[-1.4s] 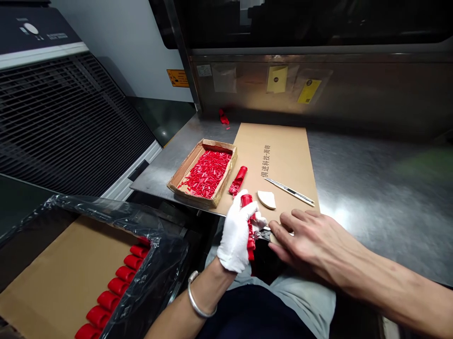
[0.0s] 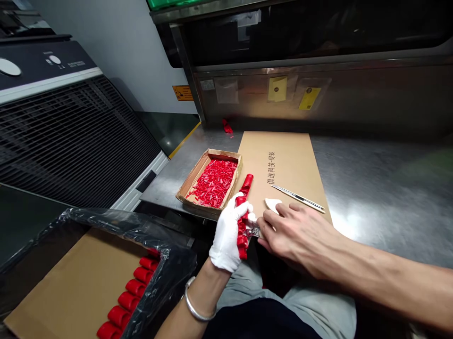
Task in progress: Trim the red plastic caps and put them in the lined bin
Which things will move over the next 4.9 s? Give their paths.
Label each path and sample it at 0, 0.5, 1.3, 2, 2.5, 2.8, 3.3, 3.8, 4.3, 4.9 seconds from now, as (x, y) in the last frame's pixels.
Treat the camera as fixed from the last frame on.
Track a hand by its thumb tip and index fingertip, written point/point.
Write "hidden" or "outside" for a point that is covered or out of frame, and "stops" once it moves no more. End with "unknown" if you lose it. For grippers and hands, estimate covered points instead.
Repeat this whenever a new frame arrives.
red plastic cap: (242, 228) (203, 216) (162, 206) (176, 210) (181, 211) (175, 211) (172, 216) (244, 228) (245, 224) (253, 227)
cutting pliers with cream handles: (256, 232) (209, 222) (209, 173) (189, 213) (191, 216) (207, 180) (242, 174) (313, 185) (323, 190) (323, 190)
silver utility knife: (299, 198) (299, 198) (299, 198) (299, 198) (299, 198) (299, 198) (299, 198) (299, 198) (295, 196) (290, 229)
left hand: (254, 201)/(248, 200) (216, 189)/(213, 186) (164, 182)/(160, 180) (171, 182)/(172, 176) (181, 181)/(180, 188) (171, 184)/(170, 180) (160, 190)/(166, 174) (244, 209)/(251, 211) (257, 230)/(249, 215) (260, 231)/(261, 222)
right hand: (266, 231)/(268, 227) (238, 229)/(222, 209) (216, 173)/(223, 171) (202, 216)/(210, 205) (205, 213)/(213, 208) (219, 184)/(227, 181) (246, 178)/(249, 168) (307, 191)/(313, 183) (299, 198)/(295, 200) (296, 233)/(285, 220)

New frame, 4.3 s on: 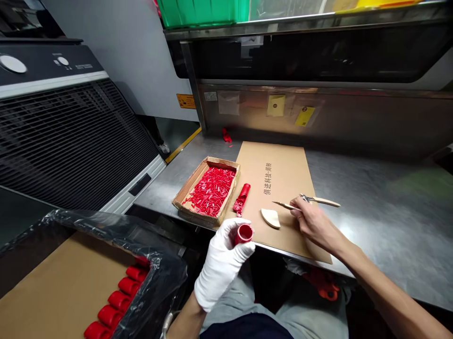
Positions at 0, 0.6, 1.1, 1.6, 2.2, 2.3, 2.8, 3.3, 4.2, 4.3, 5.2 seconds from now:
red plastic cap: (243, 235) (251, 239) (252, 237) (249, 237) (265, 247) (262, 247) (258, 243) (259, 245) (249, 239) (248, 238) (251, 241)
silver utility knife: (292, 208) (291, 241) (290, 240) (289, 243) (293, 240) (306, 228) (311, 229) (297, 243) (286, 244) (284, 245) (291, 239)
left hand: (255, 242)/(247, 225) (258, 243)/(258, 233) (260, 240)/(257, 228) (264, 241)/(253, 231) (271, 256)/(267, 239) (268, 254)/(266, 241) (262, 248)/(259, 235) (259, 250)/(264, 238) (256, 240)/(250, 231) (256, 240)/(248, 232) (254, 245)/(255, 234)
right hand: (295, 210)/(291, 212) (293, 246)/(282, 232) (293, 247)/(282, 235) (289, 250)/(279, 243) (281, 245)/(287, 255) (284, 233)/(288, 248) (293, 232)/(302, 242) (291, 247)/(284, 236) (280, 249)/(275, 248) (279, 251)/(275, 254) (285, 242)/(286, 246)

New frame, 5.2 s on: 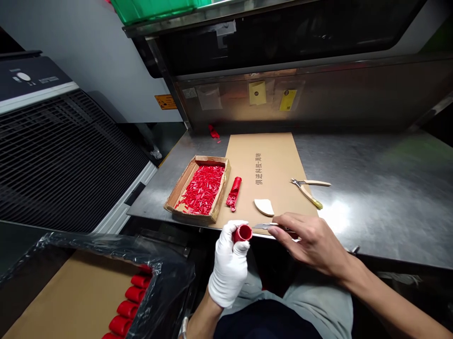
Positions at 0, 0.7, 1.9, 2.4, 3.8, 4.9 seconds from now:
red plastic cap: (242, 234) (240, 231) (244, 234) (240, 232) (250, 244) (281, 310)
silver utility knife: (273, 227) (269, 232) (275, 231) (268, 232) (266, 230) (268, 265)
left hand: (245, 238)/(246, 227) (247, 232)/(240, 224) (249, 242)/(247, 227) (250, 233)/(242, 225) (254, 250)/(257, 245) (283, 268)/(292, 274)
right hand: (274, 230)/(277, 233) (268, 234)/(272, 236) (273, 233)/(269, 228) (268, 236)/(265, 234) (252, 234)/(265, 246) (263, 309)/(277, 285)

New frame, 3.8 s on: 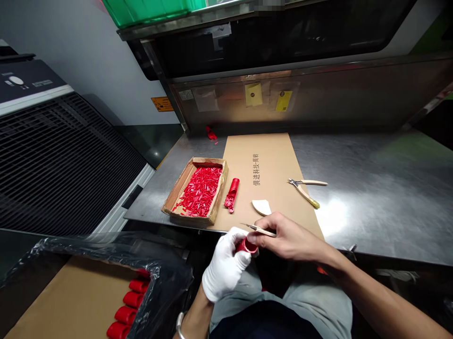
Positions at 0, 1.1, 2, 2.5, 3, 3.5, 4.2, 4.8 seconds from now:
red plastic cap: (248, 246) (282, 311) (266, 184) (230, 212) stops
red plastic cap: (231, 194) (231, 194) (238, 200) (246, 238) (244, 239) (243, 234) (236, 233) (249, 238)
silver utility knife: (263, 231) (266, 266) (292, 170) (284, 229) (272, 231) (272, 230) (264, 235) (276, 242)
left hand: (252, 252)/(254, 246) (281, 269)/(291, 274) (245, 201)/(238, 186) (256, 243)/(255, 232) (254, 242)/(253, 231) (252, 235)/(247, 226) (251, 229)/(240, 227) (261, 242)/(257, 224)
right hand: (249, 236)/(262, 247) (261, 311)/(275, 286) (265, 182)/(267, 175) (289, 230)/(275, 221) (281, 236)/(270, 224) (277, 234)/(272, 228) (270, 238)/(266, 238) (270, 245)/(257, 232)

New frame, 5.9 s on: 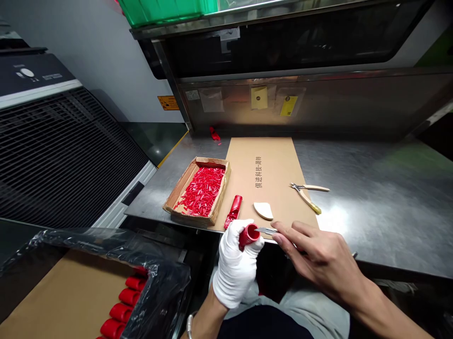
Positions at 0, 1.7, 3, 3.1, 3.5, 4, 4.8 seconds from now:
red plastic cap: (248, 235) (256, 242) (249, 234) (249, 234) (245, 233) (252, 240) (258, 246)
silver utility knife: (276, 234) (282, 236) (275, 236) (275, 237) (274, 238) (277, 233) (291, 199)
left hand: (258, 238)/(251, 225) (260, 253)/(261, 230) (256, 237)/(251, 223) (256, 237)/(249, 222) (254, 234)/(244, 222) (259, 241)/(254, 229) (267, 255)/(265, 237)
right hand: (280, 239)/(272, 226) (288, 240)/(276, 227) (280, 242)/(273, 239) (279, 243)/(271, 240) (278, 243)/(275, 250) (254, 240)/(256, 252) (286, 203)/(287, 201)

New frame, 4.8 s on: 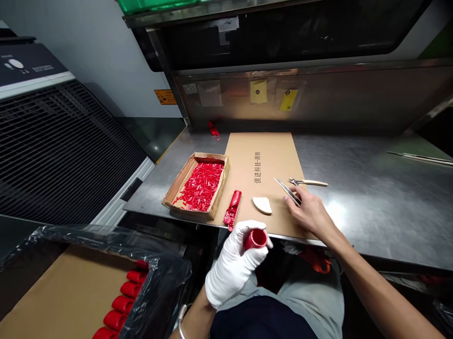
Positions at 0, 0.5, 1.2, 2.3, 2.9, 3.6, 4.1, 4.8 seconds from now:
red plastic cap: (256, 239) (254, 239) (254, 238) (249, 239) (259, 243) (247, 235) (247, 232) (243, 228)
silver utility knife: (290, 193) (289, 198) (289, 198) (284, 193) (283, 224) (274, 234) (273, 232) (269, 233)
left hand: (265, 247)/(263, 230) (263, 244)/(260, 230) (265, 247)/(253, 228) (261, 247)/(252, 230) (264, 250)/(261, 233) (251, 240)/(249, 228) (251, 235)/(248, 225) (252, 230)/(245, 222)
right hand: (284, 197)/(285, 195) (264, 235)/(270, 241) (270, 242)/(265, 242) (284, 199)/(283, 201) (273, 232)/(269, 236) (279, 240)/(270, 228) (278, 239)/(271, 225) (273, 238)/(266, 227)

